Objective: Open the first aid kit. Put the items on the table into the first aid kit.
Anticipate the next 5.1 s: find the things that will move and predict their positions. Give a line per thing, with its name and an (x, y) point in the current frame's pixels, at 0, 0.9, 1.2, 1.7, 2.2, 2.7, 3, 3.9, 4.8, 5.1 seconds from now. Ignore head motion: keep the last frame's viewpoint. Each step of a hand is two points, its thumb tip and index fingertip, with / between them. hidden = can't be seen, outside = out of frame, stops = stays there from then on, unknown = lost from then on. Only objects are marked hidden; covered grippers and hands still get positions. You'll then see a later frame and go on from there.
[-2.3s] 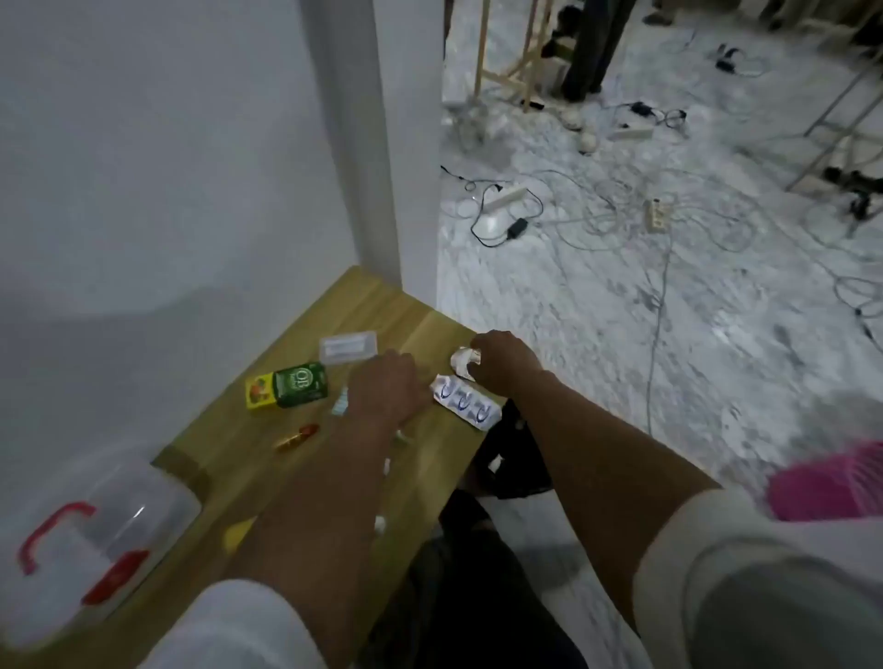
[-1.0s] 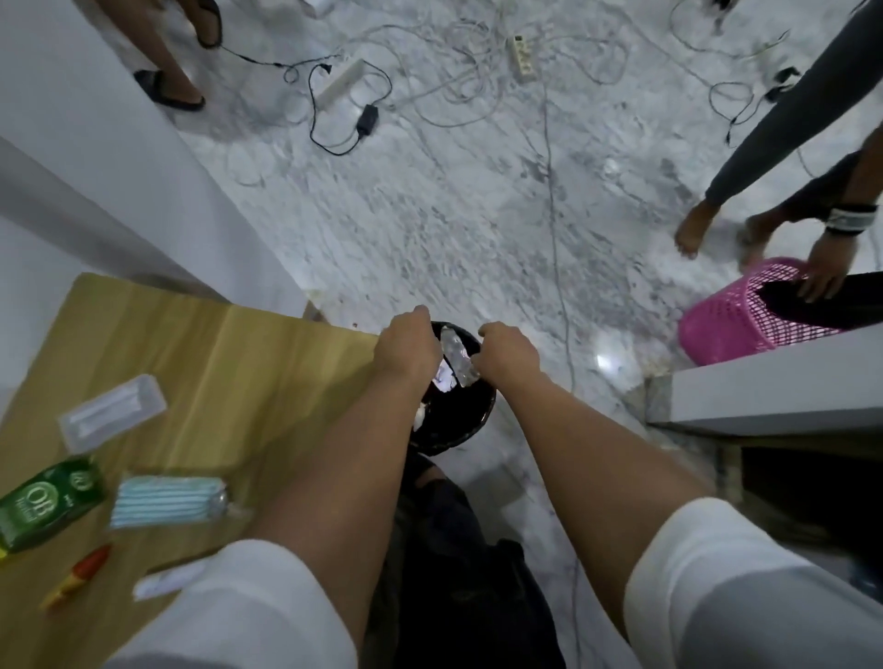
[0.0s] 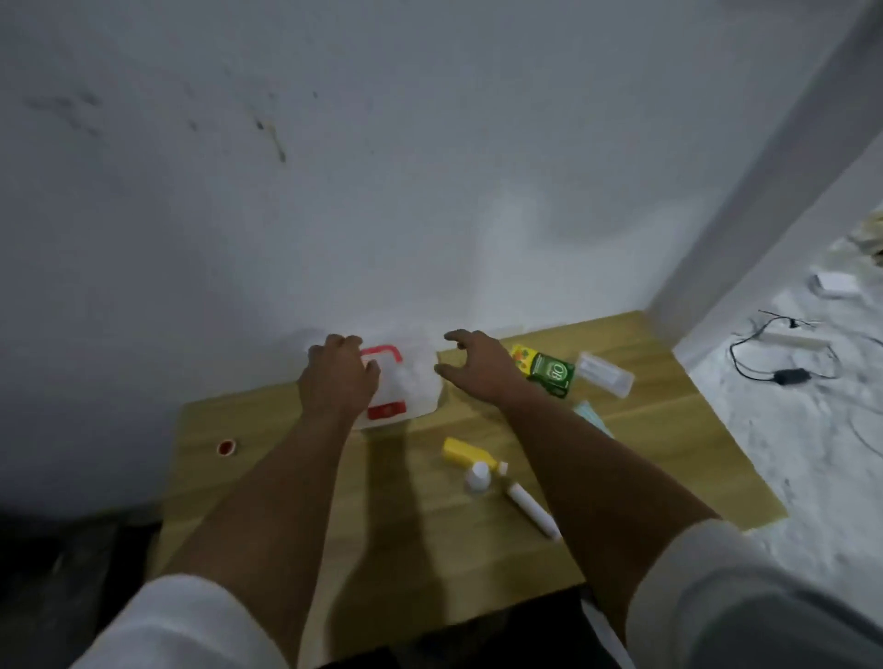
first aid kit with clear lid and red latch: (390, 386) (367, 342) (373, 353) (379, 367) (378, 368) (386, 374) (393, 373) stops
green and yellow medicine box: (542, 368) (542, 368) (542, 368) (542, 368) (542, 368) (542, 368) (542, 368) (522, 372) (494, 368) (448, 421)
left hand: (374, 358)/(357, 342) (345, 432)/(312, 403) (352, 468)/(318, 434) (368, 501)/(328, 462) (389, 555)/(318, 482) (386, 558)/(335, 497) (387, 539)/(340, 478) (393, 535)/(340, 463) (396, 517)/(347, 459) (398, 531)/(354, 464)
right hand: (435, 370)/(448, 338) (382, 456)/(407, 398) (389, 495)/(418, 432) (395, 545)/(403, 487) (411, 528)/(412, 501) (395, 479)/(400, 459) (388, 379)/(410, 372) (531, 399)/(533, 377) (511, 400)/(518, 366) (472, 444)/(466, 405)

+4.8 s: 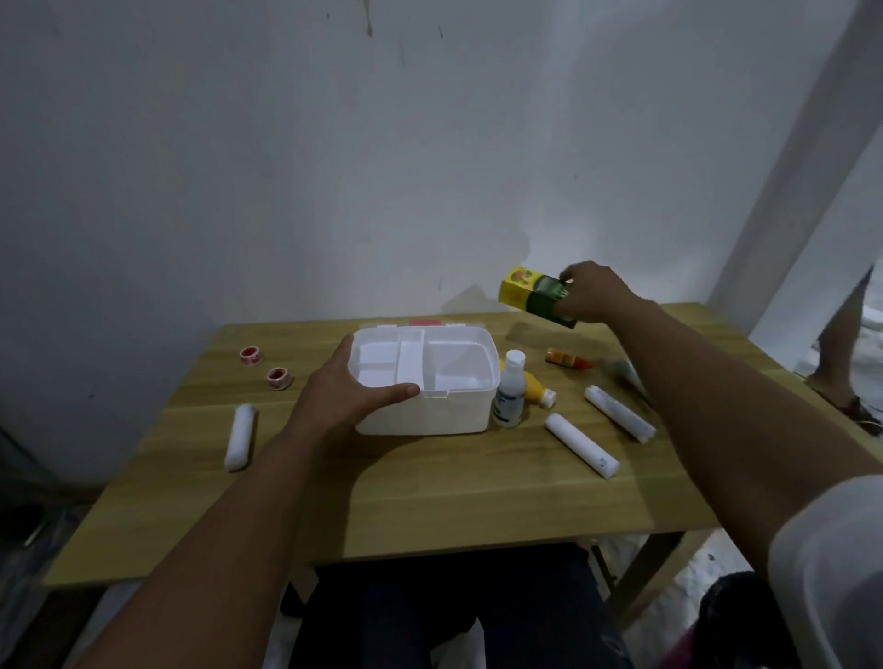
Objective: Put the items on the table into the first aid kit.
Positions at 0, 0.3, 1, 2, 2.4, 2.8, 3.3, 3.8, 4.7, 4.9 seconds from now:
green and yellow medicine box: (538, 295) (485, 322) (446, 369) (437, 373) stops
clear plastic case: (666, 343) (666, 343) (666, 343) (666, 343) (648, 333) (652, 337) (586, 291) (471, 351) (434, 360) (435, 361)
left hand: (415, 386)/(371, 330) (416, 391)/(378, 334) (404, 398)/(365, 333) (399, 399)/(372, 333) (396, 398)/(376, 325) (393, 400)/(366, 324) (399, 393)/(382, 325) stops
right hand: (556, 313)/(564, 288) (510, 330)/(506, 302) (455, 377)/(453, 354) (496, 301)/(503, 297) (646, 349)/(664, 330) (659, 368)/(677, 346) (601, 328)/(616, 299) (505, 347)/(490, 312) (441, 383)/(433, 342) (437, 380)/(434, 337)

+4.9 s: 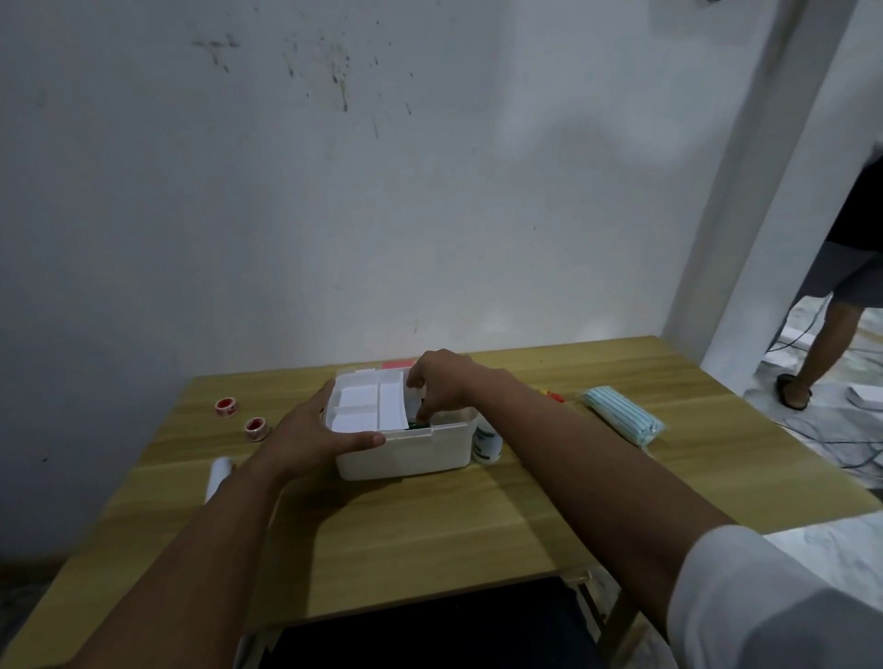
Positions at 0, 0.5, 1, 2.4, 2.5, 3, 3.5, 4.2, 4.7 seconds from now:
pack of blue face masks: (622, 415) (622, 415) (577, 368) (416, 422) hidden hidden hidden hidden hidden
white bottle with green label: (486, 439) (486, 439) (486, 439) (486, 439) (486, 439) (486, 439) (493, 423) (443, 403) (445, 384)
right hand: (416, 422)/(411, 380) (572, 377)/(581, 377) (594, 391)/(605, 373) (424, 425)/(425, 415) (422, 429)/(422, 419) (448, 374)/(451, 372) (500, 400)/(495, 383) (446, 378)/(434, 367) (482, 350)/(474, 355)

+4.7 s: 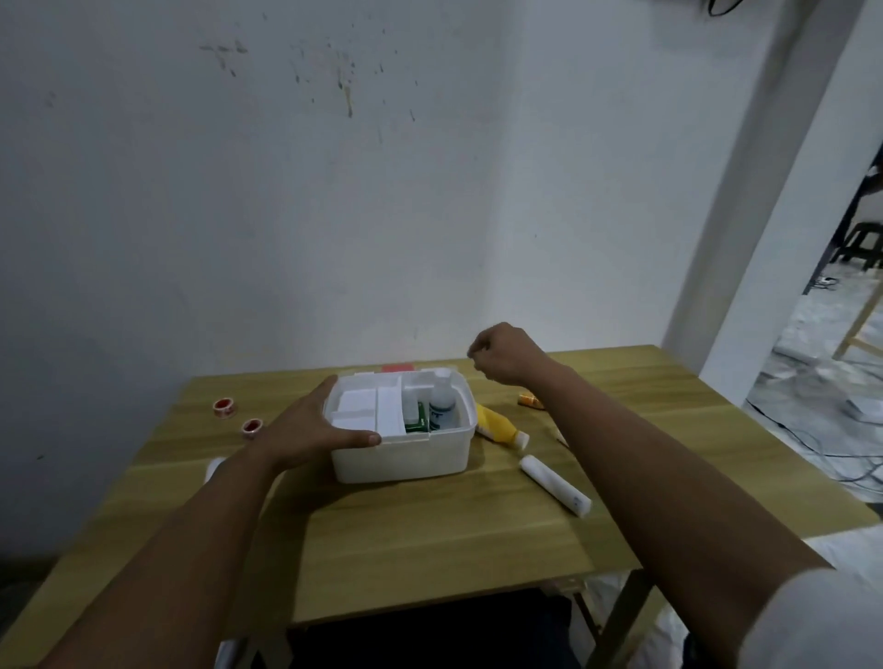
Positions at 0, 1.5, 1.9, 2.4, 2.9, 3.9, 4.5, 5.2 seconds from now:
yellow bottle with white cap: (498, 426) (451, 412) stops
small orange bottle with red cap: (531, 400) hidden (538, 404) (507, 370) (433, 411) (433, 421) stops
white gauze roll: (555, 484) (555, 484) (555, 484) (555, 484) (555, 484) (555, 484) (554, 465) (475, 359)
white gauze roll: (582, 449) (582, 449) (582, 449) (582, 449) (582, 449) (582, 449) (581, 468) (490, 368)
right hand: (481, 355)/(473, 361) (455, 408)/(445, 386) (526, 384)/(520, 373) (503, 379)/(517, 370) (429, 397)/(422, 385) (472, 358)/(470, 358) (535, 466)/(559, 441) (464, 352)/(489, 356)

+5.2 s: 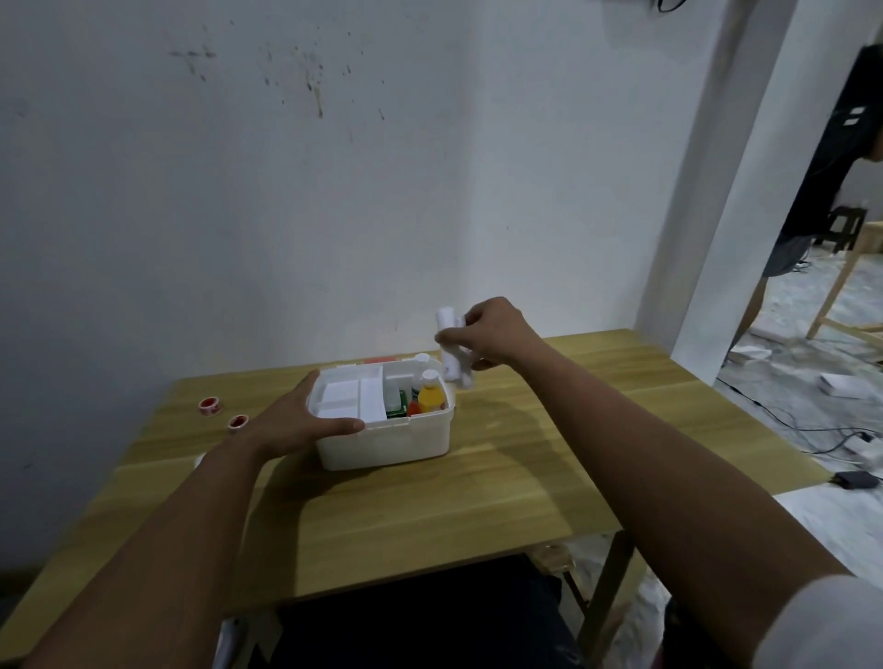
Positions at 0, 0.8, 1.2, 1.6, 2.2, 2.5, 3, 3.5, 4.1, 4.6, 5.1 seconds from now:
white gauze roll: (448, 343) (418, 377) (423, 395) (418, 402) stops
white gauze roll: (464, 352) (433, 377) (434, 383) (435, 389) (436, 397) stops
white bandage roll: (199, 461) (199, 461) (199, 461) (199, 461) (199, 461) (200, 485) (352, 381) (366, 395) stops
left hand: (363, 425)/(344, 373) (364, 426)/(343, 374) (368, 423)/(345, 374) (361, 424)/(341, 375) (238, 428)/(210, 427) (219, 458)/(206, 465) (369, 368)/(350, 359) (281, 356)/(287, 364) (246, 411)/(229, 415) (255, 413)/(237, 407) (264, 422)/(252, 421)
right hand: (439, 338)/(463, 342) (414, 389)/(432, 350) (420, 387)/(417, 369) (421, 385)/(439, 369) (410, 424)/(415, 368) (412, 425)/(415, 366) (409, 426)/(422, 362) (407, 424)/(426, 359) stops

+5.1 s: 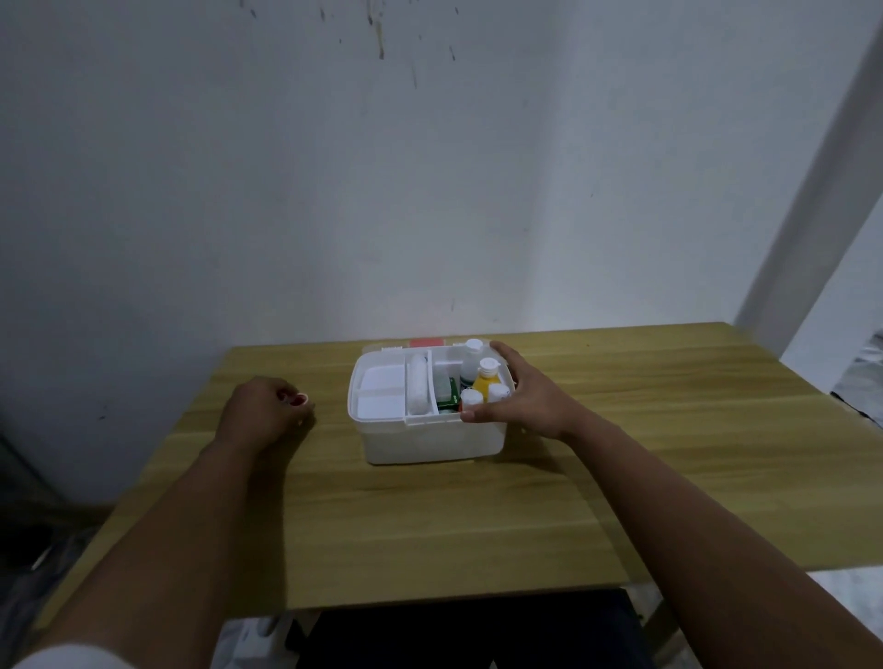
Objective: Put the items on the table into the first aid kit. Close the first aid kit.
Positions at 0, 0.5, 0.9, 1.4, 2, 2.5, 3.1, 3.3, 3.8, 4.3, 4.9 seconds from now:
first aid kit with clear lid and red latch: (432, 406) (433, 406) (434, 404) (432, 404) (432, 405) (431, 408) (436, 410) (433, 407) (430, 417) (435, 425) (456, 387)
red and white tape roll: (298, 400) (338, 356) (359, 377) (386, 406) (392, 409) (389, 402) stops
left hand: (309, 402)/(298, 399) (352, 357)/(339, 355) (398, 399)/(379, 395) (370, 381)/(377, 387) (394, 402)/(395, 403) (357, 347)/(361, 370) (368, 302)/(372, 333) (362, 275)/(365, 295) (356, 331)/(357, 338) (410, 410)/(362, 370) (434, 415)/(393, 339)
right hand: (462, 420)/(490, 344) (462, 423)/(486, 348) (462, 422)/(484, 348) (463, 423)/(482, 350) (462, 424)/(483, 351) (493, 317)/(494, 347) (479, 325)/(478, 341) (479, 272)/(478, 299) (498, 309)/(499, 342) (455, 422)/(491, 364) (476, 409)/(506, 341)

